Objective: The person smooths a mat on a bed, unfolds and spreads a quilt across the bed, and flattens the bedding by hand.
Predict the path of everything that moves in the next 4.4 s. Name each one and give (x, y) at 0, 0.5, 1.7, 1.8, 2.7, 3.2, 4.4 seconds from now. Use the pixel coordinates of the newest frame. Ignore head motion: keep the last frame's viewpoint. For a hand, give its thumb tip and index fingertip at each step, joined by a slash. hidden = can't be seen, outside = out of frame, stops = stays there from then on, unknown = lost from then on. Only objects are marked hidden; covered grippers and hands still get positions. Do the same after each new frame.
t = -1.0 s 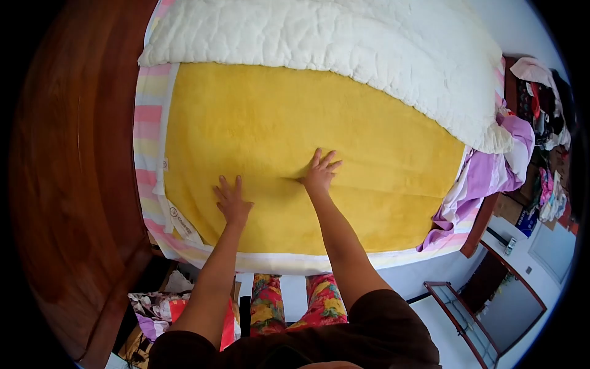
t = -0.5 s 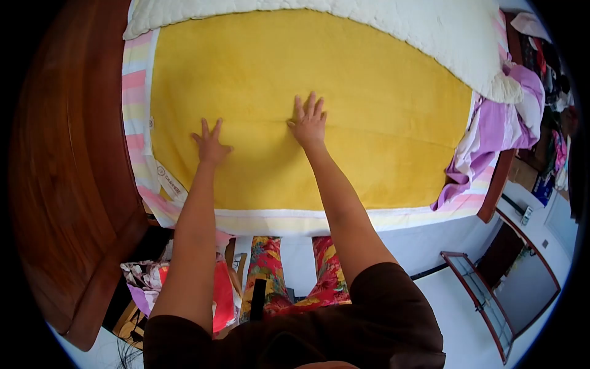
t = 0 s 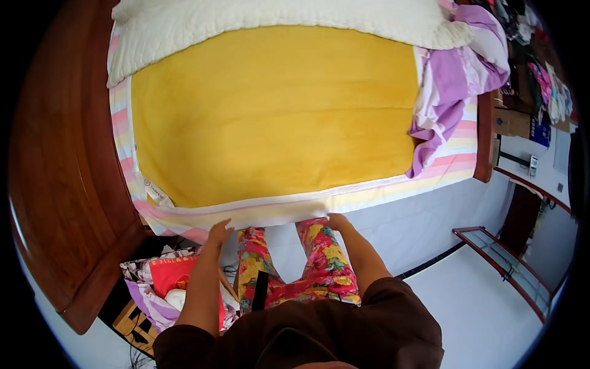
left hand: (234, 229)/(229, 218) (284, 268)/(278, 255) (410, 264)/(407, 251) (421, 257)/(419, 245) (501, 200)/(499, 193) (493, 194)/(490, 189) (509, 167)/(505, 165)
right hand: (321, 223)/(327, 212) (377, 242)/(379, 234) (448, 270)/(448, 264) (450, 265)/(451, 259) (463, 256)/(462, 253) (499, 224)/(497, 220) (526, 138)/(524, 135)

